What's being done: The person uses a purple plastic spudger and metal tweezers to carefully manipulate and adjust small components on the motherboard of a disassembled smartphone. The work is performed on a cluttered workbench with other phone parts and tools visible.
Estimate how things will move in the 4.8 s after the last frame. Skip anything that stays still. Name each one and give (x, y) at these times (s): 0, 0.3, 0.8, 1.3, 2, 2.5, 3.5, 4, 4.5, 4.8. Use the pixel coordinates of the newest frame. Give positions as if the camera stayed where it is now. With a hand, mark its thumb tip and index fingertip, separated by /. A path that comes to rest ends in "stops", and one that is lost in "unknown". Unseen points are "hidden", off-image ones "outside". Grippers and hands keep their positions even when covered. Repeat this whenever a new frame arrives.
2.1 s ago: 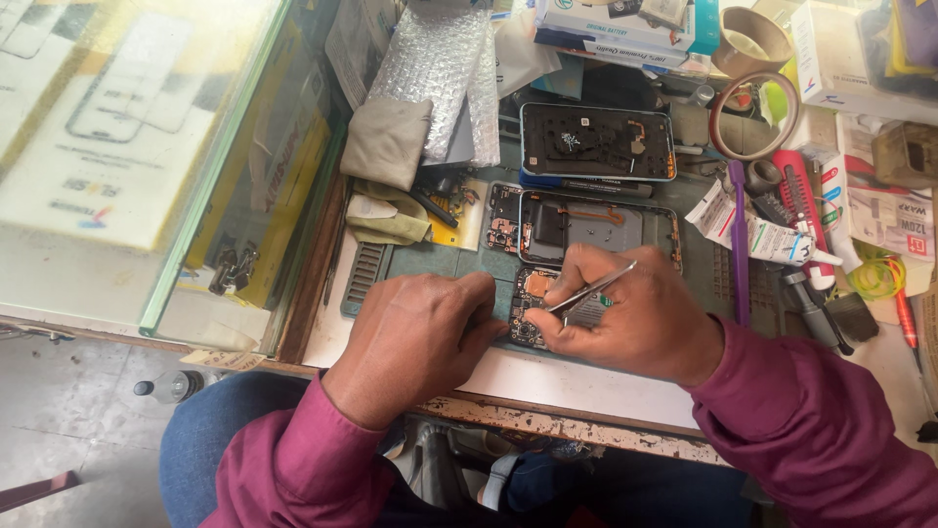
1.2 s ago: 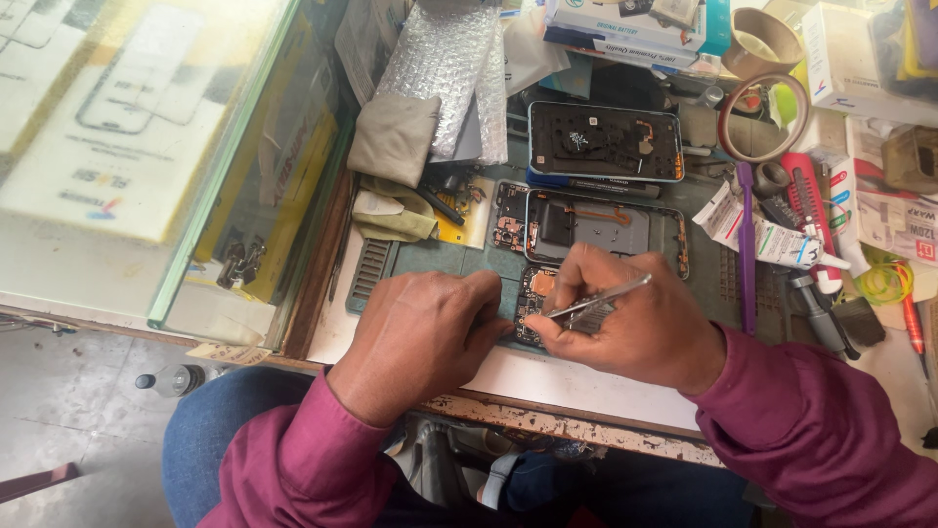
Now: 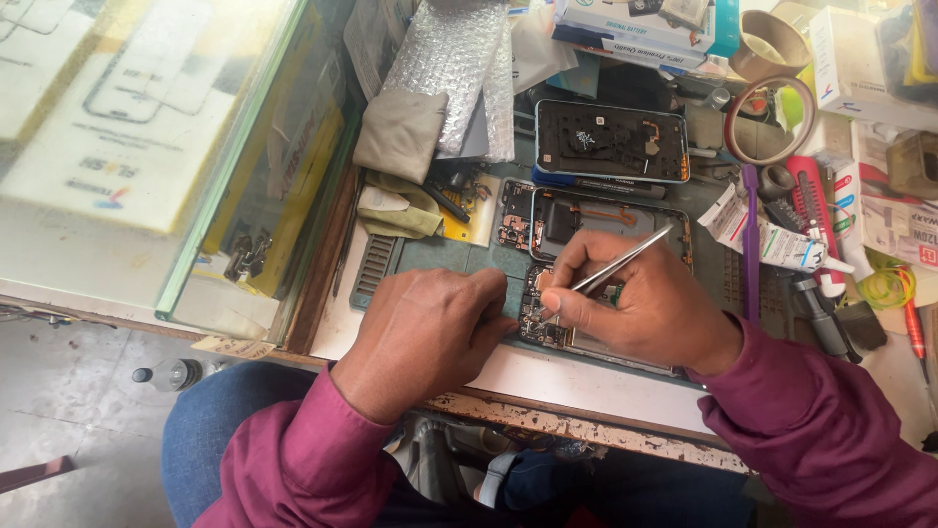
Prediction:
metal tweezers: (605, 273) (595, 274) (594, 275) (595, 282) (595, 291) (595, 285) (607, 302) (601, 293) (594, 280) (593, 282)
right hand: (548, 305)/(558, 294) (547, 296)/(558, 289) (545, 299)/(556, 293) (542, 311)/(556, 291) (538, 331)/(553, 305) (549, 328)/(557, 292) (592, 293)/(593, 292) (585, 302)/(598, 295) (590, 298)/(616, 270) (595, 302)/(612, 273)

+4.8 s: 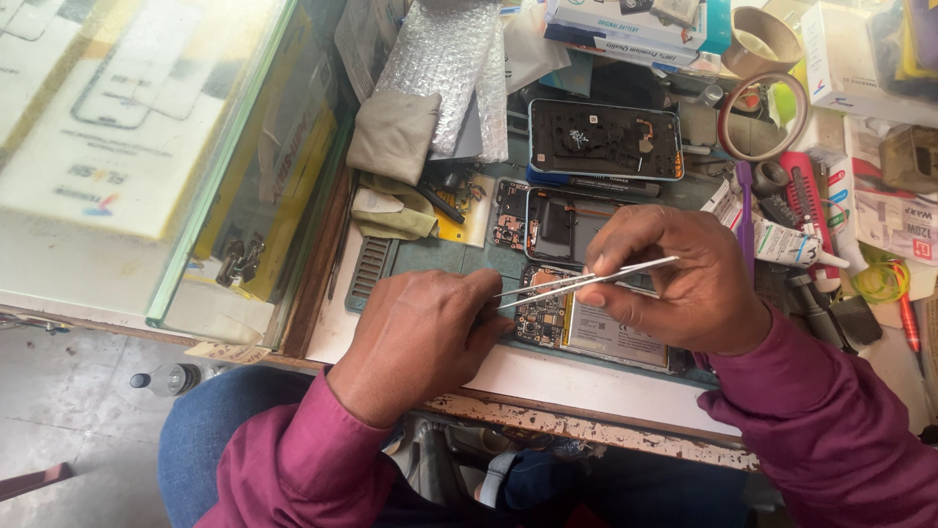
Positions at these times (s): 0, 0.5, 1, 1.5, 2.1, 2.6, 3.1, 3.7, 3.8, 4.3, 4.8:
metal tweezers: (589, 280) (586, 267) (592, 292) (591, 294) (586, 296) (578, 291) (558, 285) stops
right hand: (592, 301)/(608, 272) (601, 283)/(608, 260) (607, 297)/(612, 284) (602, 300)/(609, 282) (562, 323)/(584, 286) (555, 324)/(560, 299) (537, 325)/(528, 310) (536, 333)/(533, 308) (535, 336)/(533, 306) (549, 334)/(540, 285) (553, 331)/(544, 283)

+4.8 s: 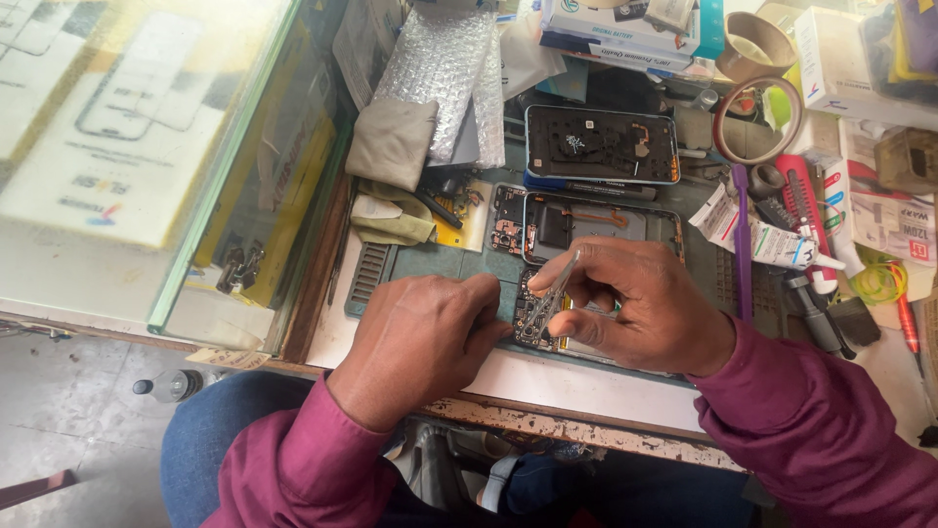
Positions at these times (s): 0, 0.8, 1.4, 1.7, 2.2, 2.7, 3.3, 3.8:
metal tweezers: (555, 292) (554, 292) (556, 290) (560, 289) (565, 287) (594, 259) stops
right hand: (551, 334)/(542, 287) (544, 321)/(543, 288) (545, 320)/(546, 293) (546, 322)/(550, 296) (549, 319)/(557, 294) (568, 283)/(595, 273) (560, 288)/(584, 274) (563, 287)/(583, 272)

